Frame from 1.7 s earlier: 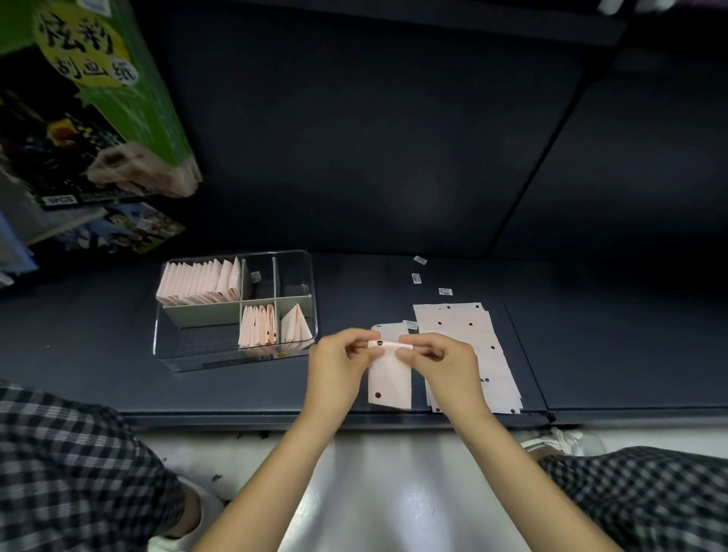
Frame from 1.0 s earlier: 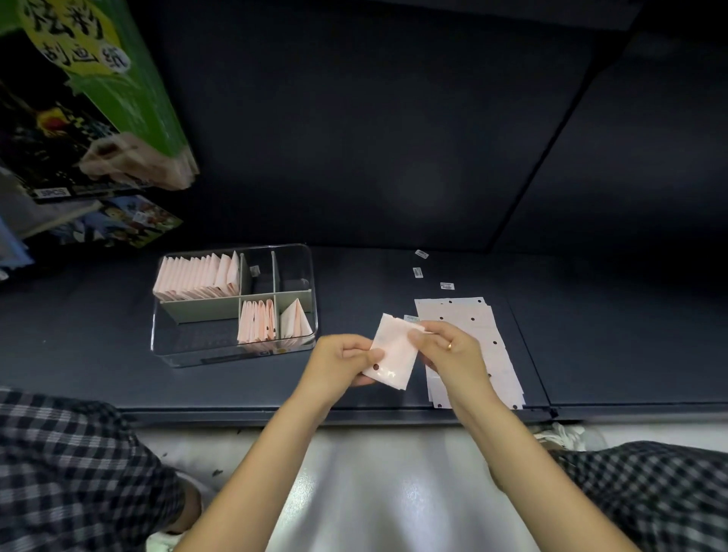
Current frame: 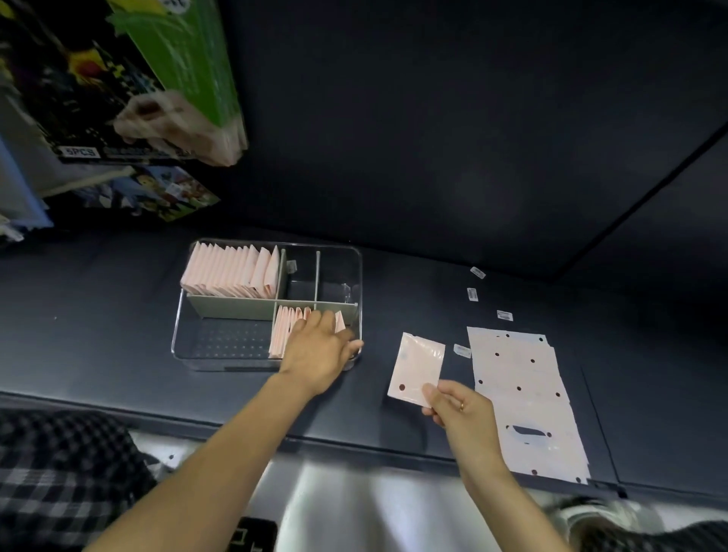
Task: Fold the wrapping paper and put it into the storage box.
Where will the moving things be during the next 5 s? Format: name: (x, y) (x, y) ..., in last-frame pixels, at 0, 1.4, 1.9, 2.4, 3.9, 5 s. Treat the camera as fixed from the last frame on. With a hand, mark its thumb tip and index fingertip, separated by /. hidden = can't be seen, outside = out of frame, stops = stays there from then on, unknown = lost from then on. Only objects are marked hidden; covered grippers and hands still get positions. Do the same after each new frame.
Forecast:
pink polka-dot wrapping paper: (523, 398) (523, 398) (512, 403) (480, 410) (450, 413) (456, 414)
left hand: (358, 338)/(350, 335) (324, 347)/(321, 339) (352, 376)/(349, 351) (451, 473)/(457, 428) (442, 493)/(439, 428) (440, 475)/(457, 436)
right hand: (425, 386)/(420, 387) (429, 393)/(436, 367) (499, 481)/(489, 459) (459, 450)/(454, 452) (506, 434)/(506, 448) (496, 469)/(494, 440)

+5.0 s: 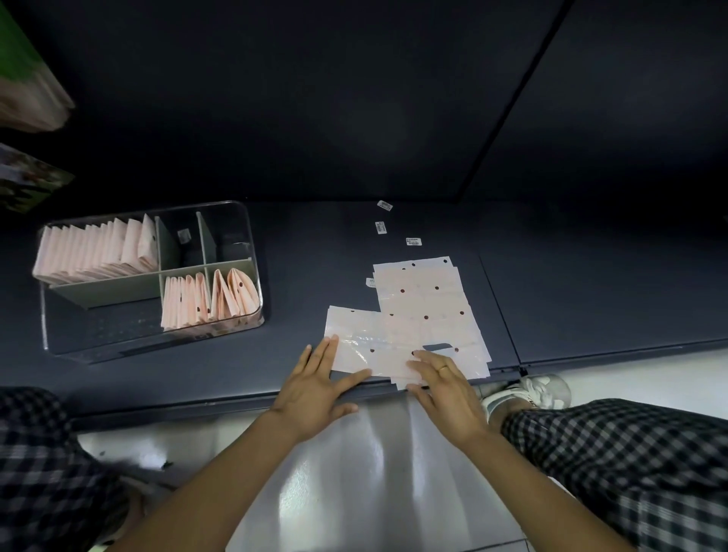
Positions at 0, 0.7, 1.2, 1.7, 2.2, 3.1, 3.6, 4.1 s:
pink polka-dot wrapping paper: (375, 343) (374, 331) (377, 327) (377, 328) (372, 328) (364, 334) (341, 362) (339, 349)
left hand: (360, 399)/(372, 361) (334, 341)/(331, 332) (340, 332)/(332, 310) (374, 377)/(379, 332) (372, 376)/(378, 333) (355, 384)/(358, 346) (307, 422)/(331, 392) (326, 359)/(321, 363)
right hand: (409, 380)/(408, 356) (416, 343)/(414, 348) (414, 324)/(427, 344) (418, 318)/(419, 335) (386, 352)/(396, 320) (400, 347)/(403, 342) (385, 377)/(371, 363) (352, 363)/(354, 365)

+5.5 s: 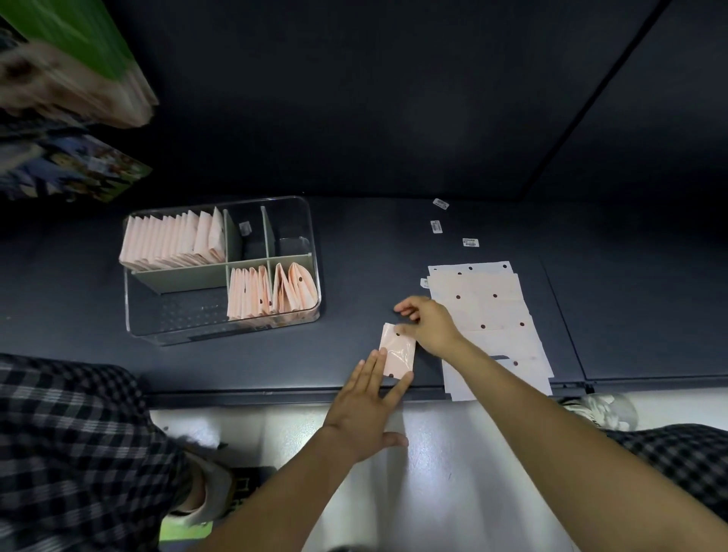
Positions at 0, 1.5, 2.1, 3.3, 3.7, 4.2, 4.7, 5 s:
pink polka-dot wrapping paper: (397, 349) (347, 328) (297, 277) hidden hidden hidden hidden hidden
pink polka-dot wrapping paper: (487, 326) (487, 326) (487, 326) (482, 332) (470, 333) (453, 348) (436, 338) (434, 338)
left hand: (410, 432)/(413, 366) (315, 283)/(305, 275) (280, 291)/(279, 281) (395, 383)/(398, 359) (432, 380)/(438, 337) (419, 348)/(425, 343) (406, 339)/(402, 315) (423, 424)/(421, 370)
right hand: (399, 328)/(397, 311) (360, 328)/(361, 332) (309, 274)/(312, 274) (468, 393)/(465, 376) (448, 366)/(444, 370) (452, 330)/(458, 334) (450, 312)/(455, 317) (447, 311)/(450, 313)

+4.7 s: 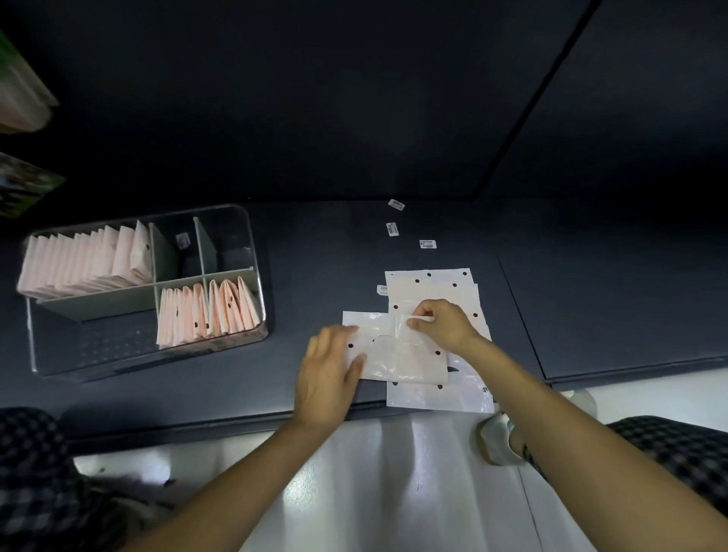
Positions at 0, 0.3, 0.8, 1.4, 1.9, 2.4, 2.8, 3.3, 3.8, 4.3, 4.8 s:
pink polka-dot wrapping paper: (395, 347) (393, 347) (387, 348) (391, 351) (387, 349) (372, 364) (373, 362) (373, 361) (368, 358) (354, 381) (336, 394)
left hand: (360, 354)/(355, 328) (383, 443)/(379, 384) (382, 426)/(375, 367) (371, 420)/(375, 370) (362, 390)/(359, 349) (341, 360)/(337, 349) (345, 349)/(340, 324) (379, 403)/(386, 365) (348, 361)/(337, 352) (344, 366)/(350, 364) (316, 374)/(316, 366)
right hand: (408, 319)/(413, 324) (405, 318)/(409, 319) (387, 377)/(385, 348) (415, 397)/(416, 384) (421, 376)/(410, 376) (413, 341)/(402, 333) (400, 402)/(392, 382) (379, 351)/(376, 333) (373, 346)/(378, 349) (357, 355)/(350, 358) (357, 368)/(352, 364)

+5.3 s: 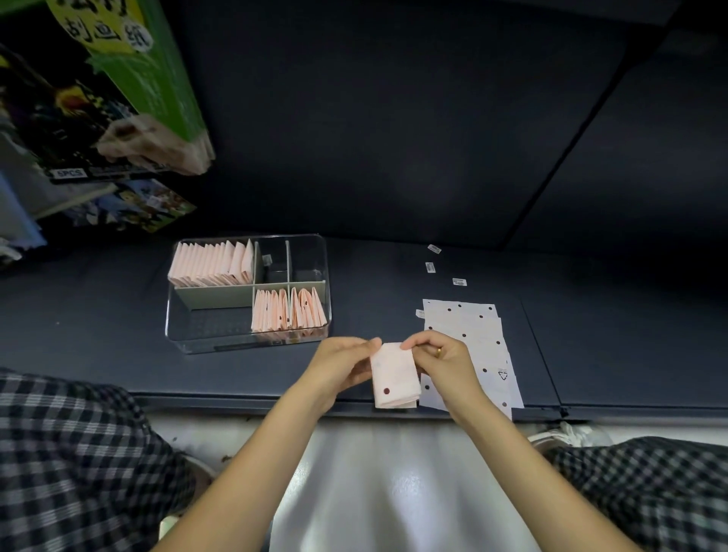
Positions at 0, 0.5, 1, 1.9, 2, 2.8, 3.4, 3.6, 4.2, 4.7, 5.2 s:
pink polka-dot wrapping paper: (395, 374) (384, 365) (374, 328) (317, 301) (316, 299) hidden hidden hidden hidden hidden hidden
pink polka-dot wrapping paper: (470, 347) (470, 347) (470, 347) (470, 347) (470, 347) (470, 347) (463, 357) (464, 356) (448, 371) (444, 371) (445, 364)
left hand: (382, 339)/(387, 350) (382, 349)/(382, 351) (345, 321)/(348, 322) (308, 311)/(305, 314) (307, 313)/(305, 313) (309, 312)/(311, 315) (377, 400)/(380, 377) (382, 406)/(386, 377) (412, 388)/(411, 355) (420, 422)/(419, 376) (418, 419)/(424, 379)
right hand: (410, 353)/(402, 351) (395, 340)/(389, 337) (376, 346)/(371, 350) (327, 300)/(329, 308) (327, 299)/(328, 306) (332, 315)/(326, 320) (459, 415)/(453, 406) (451, 397)/(448, 400) (446, 342)/(445, 347) (439, 339)/(442, 343) (424, 385)/(426, 369)

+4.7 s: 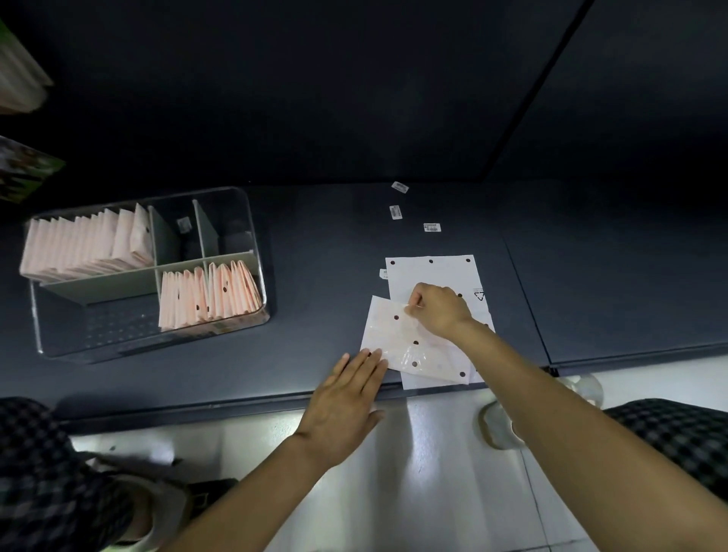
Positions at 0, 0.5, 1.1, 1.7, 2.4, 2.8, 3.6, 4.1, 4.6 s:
pink polka-dot wrapping paper: (416, 341) (415, 335) (415, 340) (413, 337) (394, 344) (393, 346) (375, 353) (358, 359) (345, 344)
left hand: (388, 409)/(385, 354) (386, 405)/(391, 357) (387, 402)/(393, 355) (393, 388)/(390, 347) (377, 378)/(379, 347) (393, 402)/(401, 356) (359, 362)/(371, 364) (348, 368)/(360, 368) (327, 350)/(304, 324)
right hand: (409, 304)/(413, 307) (390, 366)/(393, 345) (458, 392)/(460, 368) (454, 396)/(448, 387) (420, 326)/(417, 322) (401, 340)/(404, 320) (377, 360)/(377, 361) (362, 357)/(345, 361) (358, 354)/(367, 328)

